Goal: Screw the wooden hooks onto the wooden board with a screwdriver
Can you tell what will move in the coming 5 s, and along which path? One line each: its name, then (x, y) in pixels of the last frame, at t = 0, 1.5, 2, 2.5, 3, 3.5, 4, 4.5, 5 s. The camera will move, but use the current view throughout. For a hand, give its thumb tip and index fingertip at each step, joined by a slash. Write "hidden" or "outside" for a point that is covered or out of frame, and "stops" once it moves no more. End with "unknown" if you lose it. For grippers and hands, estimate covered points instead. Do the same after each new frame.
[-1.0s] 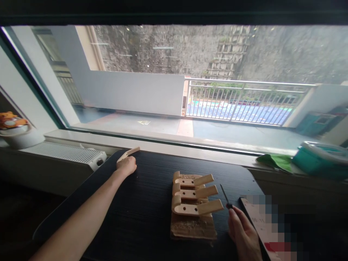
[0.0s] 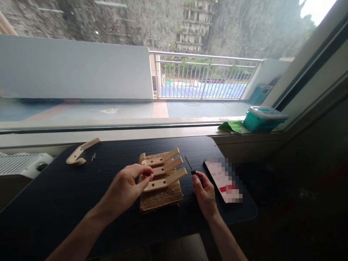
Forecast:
black-handled screwdriver: (193, 172) (192, 173) (192, 172) (185, 176) (174, 181) (168, 177) (165, 176) (163, 175) (162, 174)
left hand: (152, 176)/(153, 174) (154, 184)/(159, 184) (156, 184)/(159, 186) (154, 184)/(158, 185) (149, 182)/(160, 169) (148, 183)/(159, 170) (148, 183)/(158, 175) (151, 184)/(155, 188) (151, 182)/(154, 190)

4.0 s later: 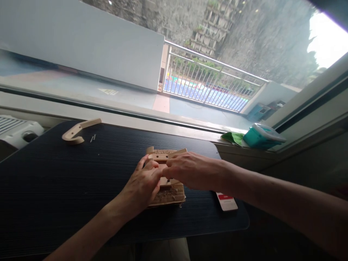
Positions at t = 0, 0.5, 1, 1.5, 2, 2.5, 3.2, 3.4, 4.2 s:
black-handled screwdriver: (179, 176) (178, 175) (176, 174) (175, 172) (175, 173) (175, 173) (170, 181) (172, 176) (169, 181)
left hand: (156, 179)/(168, 173) (160, 180)/(163, 185) (160, 179)/(161, 187) (160, 182)/(163, 188) (160, 180)/(165, 187) (163, 183)/(164, 187) (162, 183)/(162, 187) (162, 184)/(165, 188) (163, 184)/(168, 187)
right hand: (172, 175)/(165, 183) (181, 175)/(180, 180) (186, 173)/(177, 179) (185, 171)/(176, 176) (185, 174)/(177, 179) (180, 174)/(181, 179) (173, 177)/(169, 174) (177, 169)/(176, 176) (174, 172)/(176, 180)

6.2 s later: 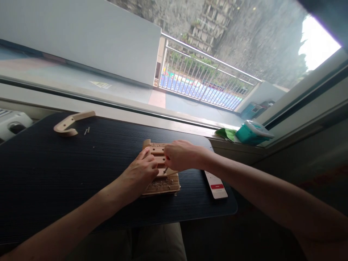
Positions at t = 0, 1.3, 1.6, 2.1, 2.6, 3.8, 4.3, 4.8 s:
right hand: (164, 163)/(167, 162) (168, 163)/(169, 167) (165, 163)/(172, 159) (170, 164)/(174, 167) (172, 162)/(173, 169) (167, 163)/(169, 165) (171, 163)/(173, 171) (175, 164)/(171, 157)

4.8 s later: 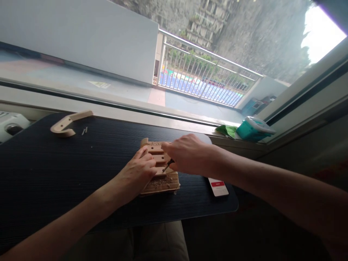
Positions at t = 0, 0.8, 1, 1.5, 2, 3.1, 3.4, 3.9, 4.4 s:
black-handled screwdriver: (170, 162) (169, 162) (167, 166) (166, 165) (164, 168) (166, 166) (169, 164) (166, 168) (164, 170)
left hand: (159, 173)/(168, 172) (157, 174)/(163, 174) (157, 172)/(165, 175) (156, 171)/(156, 177) (158, 173)/(166, 175) (158, 171)/(157, 178) (158, 174)/(160, 177) stops
right hand: (172, 162)/(169, 156) (171, 160)/(169, 158) (175, 161)/(176, 171) (165, 159)/(171, 162) (168, 161)/(168, 168) (170, 161)/(171, 166) (171, 166)/(170, 161) (172, 163)/(176, 169) (170, 164)/(170, 170)

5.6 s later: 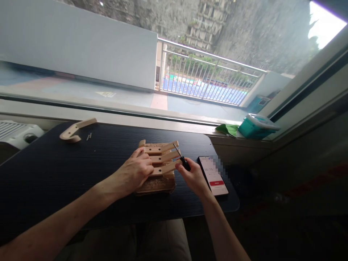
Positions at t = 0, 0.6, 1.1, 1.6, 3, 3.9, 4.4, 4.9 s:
black-handled screwdriver: (183, 159) (184, 161) (181, 176) (178, 180) hidden (163, 172) (161, 170) (159, 170)
left hand: (154, 171)/(156, 176) (154, 170)/(155, 176) (152, 169)/(155, 172) (149, 167)/(154, 169) (147, 163)/(152, 167) (143, 168)/(157, 150) stops
right hand: (178, 163)/(175, 162) (181, 164)/(181, 159) (183, 180)/(179, 175) (179, 183)/(176, 177) unknown

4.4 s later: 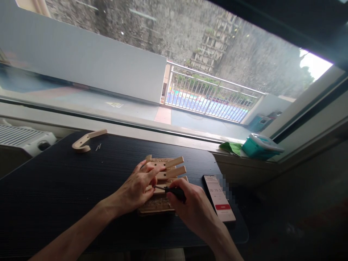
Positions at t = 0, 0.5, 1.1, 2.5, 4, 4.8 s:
black-handled screwdriver: (170, 190) (168, 190) (169, 180) (167, 179) (168, 182) (170, 178)
left hand: (150, 185)/(166, 168) (152, 184)/(167, 169) (153, 185)/(167, 169) (155, 188)/(152, 182) (150, 196)/(152, 180) (147, 191)/(153, 174)
right hand: (172, 194)/(169, 192) (169, 195)/(166, 192) (168, 184)/(165, 186) (167, 185)/(164, 185) (169, 184)/(166, 186) (171, 182)/(166, 182)

